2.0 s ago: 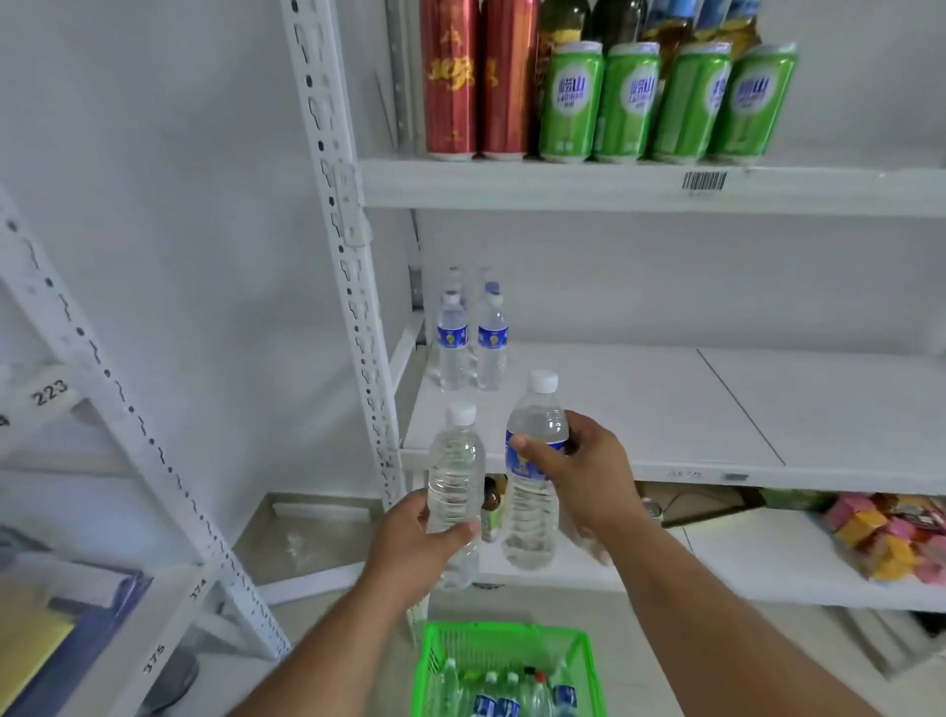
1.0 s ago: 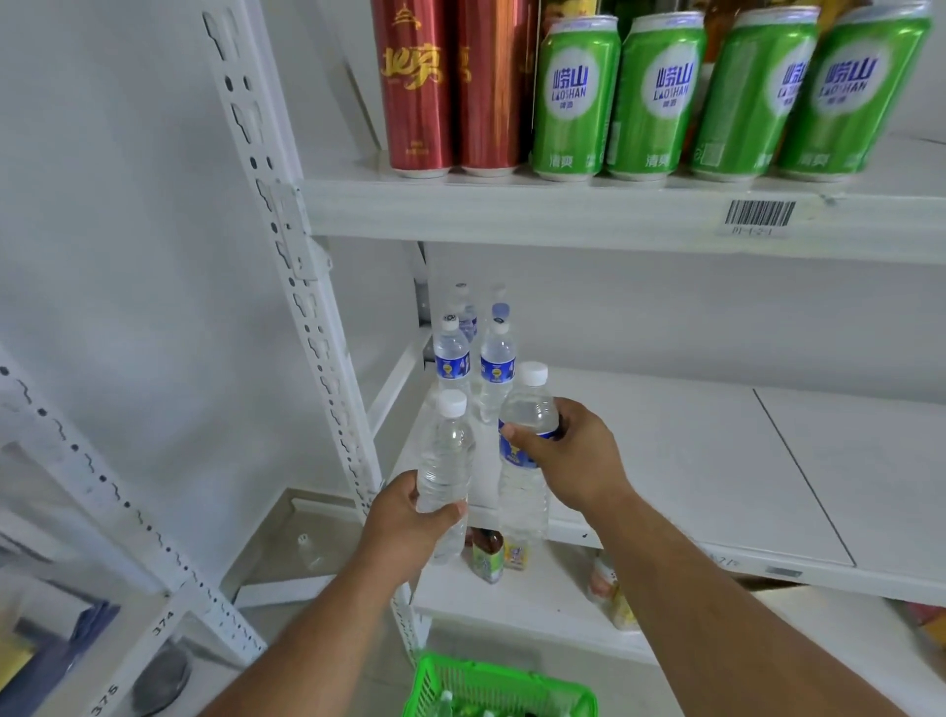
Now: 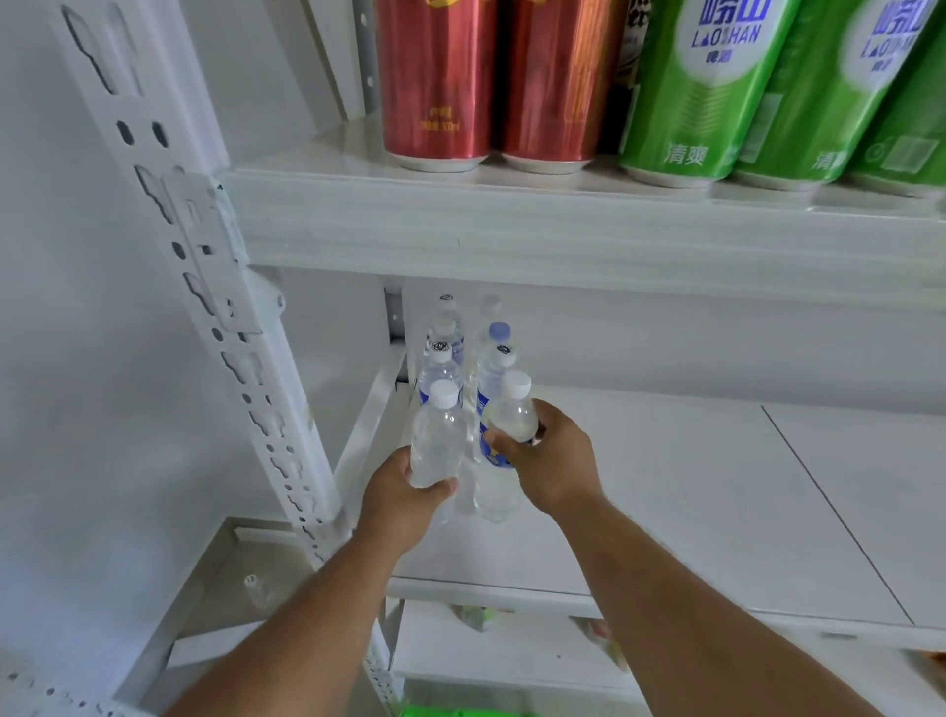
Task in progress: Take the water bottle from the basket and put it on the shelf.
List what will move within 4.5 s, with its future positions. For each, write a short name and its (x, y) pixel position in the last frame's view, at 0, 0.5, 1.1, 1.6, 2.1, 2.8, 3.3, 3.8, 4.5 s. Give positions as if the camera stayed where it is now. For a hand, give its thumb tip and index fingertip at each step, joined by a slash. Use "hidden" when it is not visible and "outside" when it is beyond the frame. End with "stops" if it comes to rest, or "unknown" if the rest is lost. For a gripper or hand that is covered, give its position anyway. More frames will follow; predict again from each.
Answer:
unlabeled clear bottle with white cap: (438, 446) (441, 438) (438, 434) stops
left hand: (457, 479)/(434, 454) (459, 469)/(443, 449) (455, 465)/(442, 439) (459, 500)/(429, 458) (472, 588)/(446, 521) outside outside outside outside
right hand: (493, 437)/(506, 426) (490, 436)/(505, 416) (488, 437)/(509, 410) (491, 465)/(520, 435) (518, 579)/(547, 520) outside outside outside outside

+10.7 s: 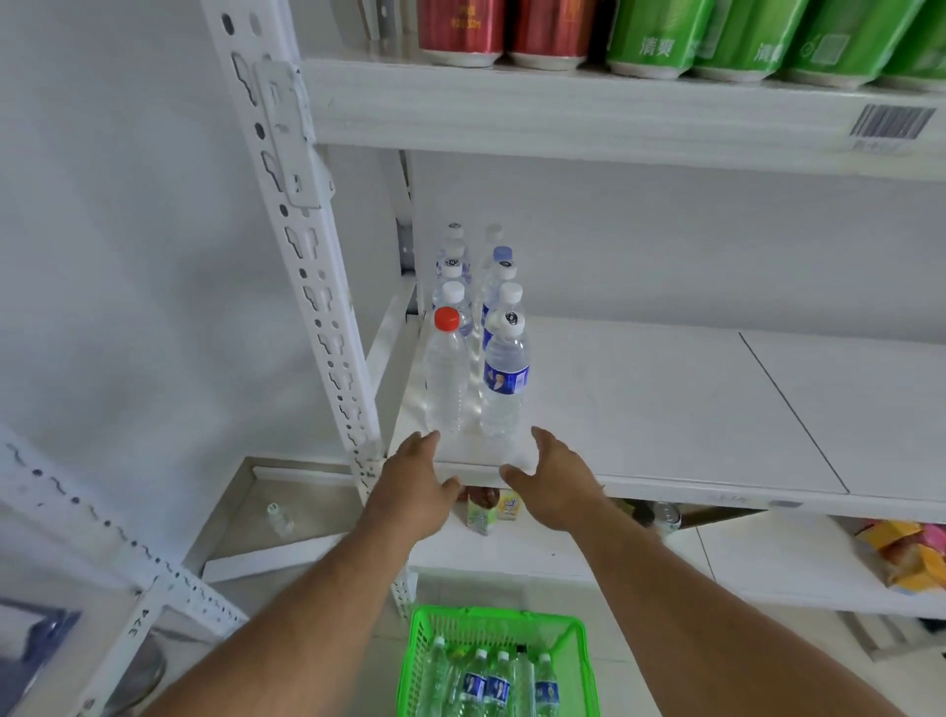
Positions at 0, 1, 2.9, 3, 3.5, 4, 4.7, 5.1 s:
blue-label water bottle with marked cap: (473, 689) (473, 689) (472, 699) (472, 698) (475, 701) (479, 670) (520, 657) (610, 692)
blue-label water bottle with marked cap: (498, 690) (498, 690) (494, 697) (493, 697) (497, 703) (520, 658) (647, 661) (792, 695)
left hand: (456, 475)/(432, 428) outside/(455, 712) (475, 715)/(457, 699) (477, 716)/(456, 701) outside/(461, 711) (491, 698)/(482, 692) outside/(515, 668) outside/(601, 679)
right hand: (505, 466)/(528, 436) outside (496, 682)/(498, 693) (489, 677)/(499, 684) (486, 678)/(508, 677) (511, 641)/(517, 641) (629, 613)/(635, 604) (771, 632)/(772, 599)

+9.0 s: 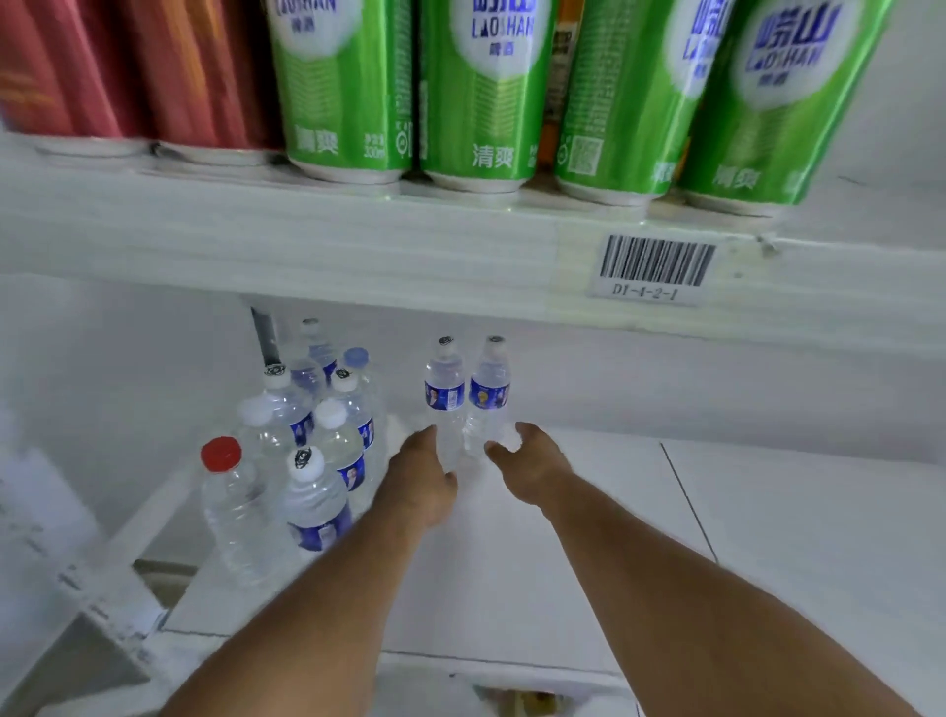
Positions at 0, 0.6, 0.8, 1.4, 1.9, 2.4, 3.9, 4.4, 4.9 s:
left hand: (452, 469)/(429, 425) (415, 674)/(410, 578) outside/(409, 679) outside outside outside outside outside outside
right hand: (488, 440)/(521, 421) (450, 664)/(495, 600) outside/(508, 702) outside outside outside outside outside outside

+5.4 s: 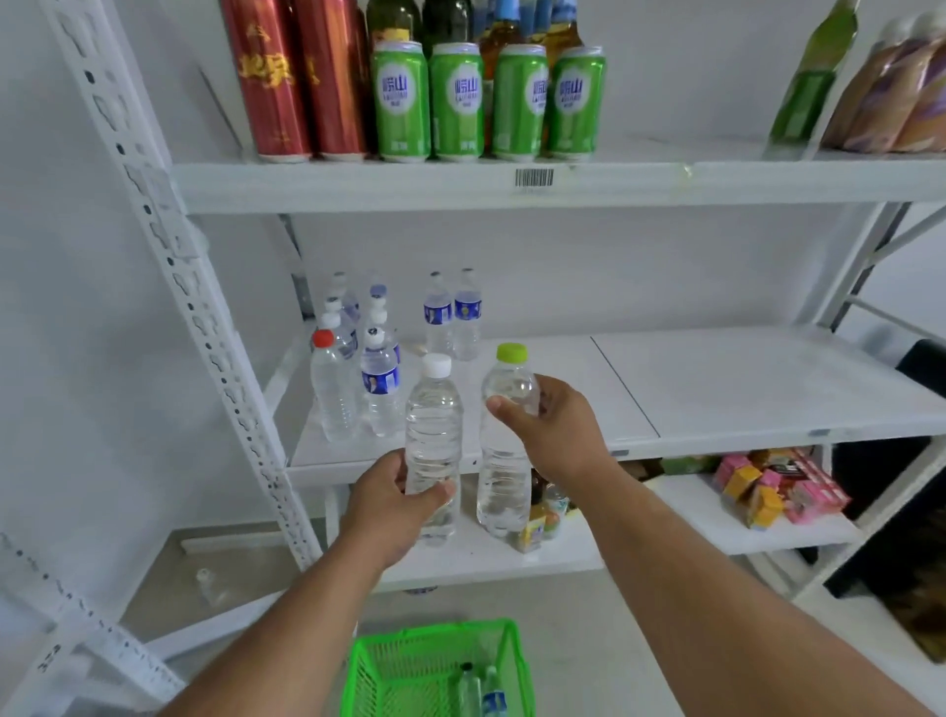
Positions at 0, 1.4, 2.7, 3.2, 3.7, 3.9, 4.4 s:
unlabeled clear bottle with white cap: (433, 448) (454, 352) (441, 330) stops
clear bottle with lime-green cap: (507, 439) (503, 336) (476, 323) stops
left hand: (451, 486)/(437, 464) (467, 376)/(454, 363) (453, 348)/(440, 338) (453, 349)/(435, 343) (454, 362)/(440, 350) (459, 365)/(441, 350) (470, 382)/(454, 350)
right hand: (493, 396)/(503, 395) (494, 307)/(504, 312) (469, 306)/(473, 303) (468, 307)/(472, 300) (470, 310)/(476, 310) (478, 320)/(491, 321) (482, 379)/(498, 353)

